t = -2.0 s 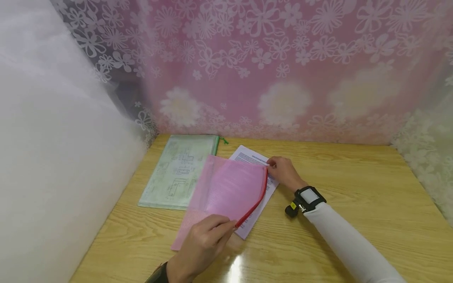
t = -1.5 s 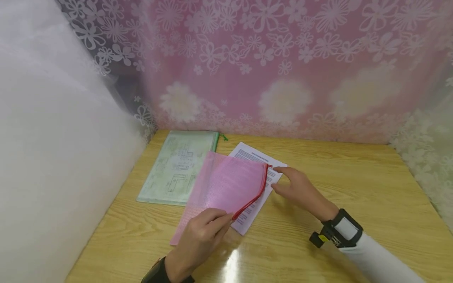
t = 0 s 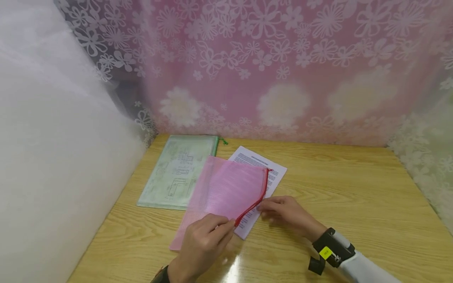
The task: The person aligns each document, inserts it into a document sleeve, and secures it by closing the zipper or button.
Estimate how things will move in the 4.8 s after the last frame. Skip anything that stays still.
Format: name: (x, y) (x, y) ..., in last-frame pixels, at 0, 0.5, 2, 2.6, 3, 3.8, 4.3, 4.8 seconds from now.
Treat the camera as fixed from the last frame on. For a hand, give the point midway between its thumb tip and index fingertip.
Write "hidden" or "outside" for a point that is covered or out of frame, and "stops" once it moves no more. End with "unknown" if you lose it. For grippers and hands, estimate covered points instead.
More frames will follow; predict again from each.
pink document sleeve with red zipper: (223, 199) (223, 202) (206, 187) (203, 182) (201, 179) (196, 187) (198, 181) (194, 184)
left hand: (237, 223) (244, 239) (229, 168) (219, 177) (204, 172) (213, 174) (202, 160) (199, 166)
right hand: (263, 204) (259, 204) (230, 176) (232, 177) (238, 178) (225, 178) (231, 181) (263, 166)

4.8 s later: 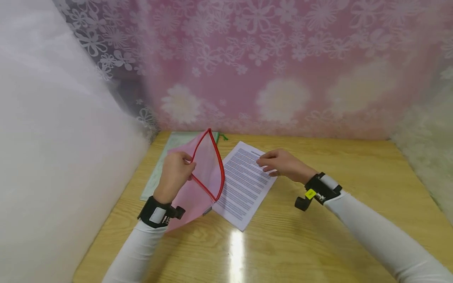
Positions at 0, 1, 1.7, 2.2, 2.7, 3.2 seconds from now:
left hand: (198, 161) (194, 166) (188, 168) stops
right hand: (261, 161) (280, 206) (265, 180) (272, 176) (267, 178) (271, 180)

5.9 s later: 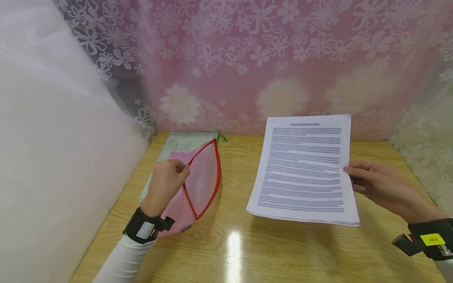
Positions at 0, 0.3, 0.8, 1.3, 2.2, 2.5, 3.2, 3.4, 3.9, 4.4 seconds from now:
pink document sleeve with red zipper: (189, 187) (191, 187) (196, 188) (196, 194) (195, 193) (195, 195) (195, 194) (197, 193) (196, 188) (191, 188)
stack of printed white papers: (306, 168) (291, 176) (268, 182) (260, 183) (256, 176) (258, 182) (258, 179) (262, 179) (256, 175) (247, 180)
left hand: (191, 168) (194, 169) (201, 170) (209, 176) (219, 187) (218, 189) (220, 190) (220, 192) (225, 196) (224, 190)
right hand: (341, 170) (328, 172) (305, 174) (295, 173) (291, 168) (290, 169) (289, 161) (289, 160) (285, 160) (279, 167)

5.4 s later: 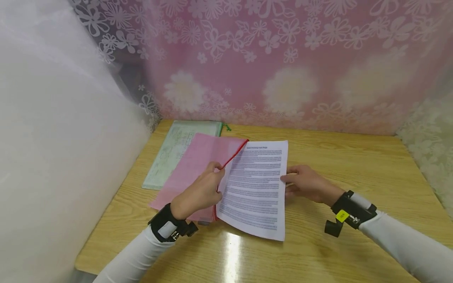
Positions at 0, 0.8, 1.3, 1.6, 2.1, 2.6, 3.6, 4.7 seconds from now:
stack of printed white papers: (251, 185) (254, 173) (253, 178) (254, 182) (254, 184) (253, 184) (247, 184) (246, 180)
right hand: (282, 175) (285, 164) (284, 163) (282, 163) (281, 170) (283, 174) (274, 173) (274, 172)

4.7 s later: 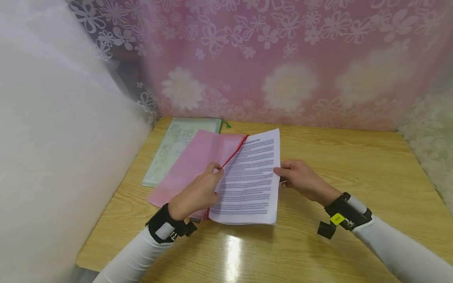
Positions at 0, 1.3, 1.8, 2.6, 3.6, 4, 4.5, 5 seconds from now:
stack of printed white papers: (245, 178) (247, 180) (245, 174) (248, 175) (241, 178) (242, 189) (245, 181) (235, 181)
left hand: (223, 182) (221, 182) (221, 183) (216, 177) (217, 180) (220, 184) (220, 192) (226, 196)
right hand: (273, 170) (278, 180) (275, 170) (274, 173) (266, 170) (270, 192) (274, 188) (265, 189)

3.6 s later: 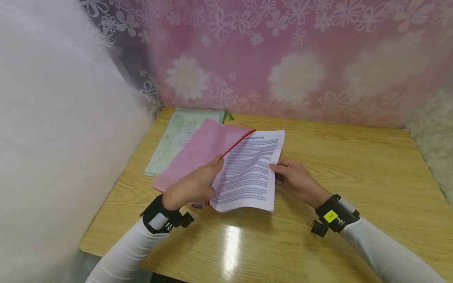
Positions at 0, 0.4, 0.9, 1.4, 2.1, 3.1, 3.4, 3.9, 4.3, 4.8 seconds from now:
pink document sleeve with red zipper: (202, 160) (200, 163) (205, 163) (209, 164) (225, 166) (223, 168) stops
stack of printed white papers: (245, 170) (245, 182) (248, 174) (239, 173) (224, 166) (223, 168) (223, 167) (223, 167) (223, 167) (224, 170)
left hand: (221, 172) (223, 176) (224, 184) (229, 188) (247, 191) (248, 188) (248, 188) (249, 190) (248, 189) (259, 190)
right hand: (270, 163) (273, 185) (277, 181) (268, 182) (253, 176) (274, 159) (280, 145) (274, 139) (273, 141) (272, 135)

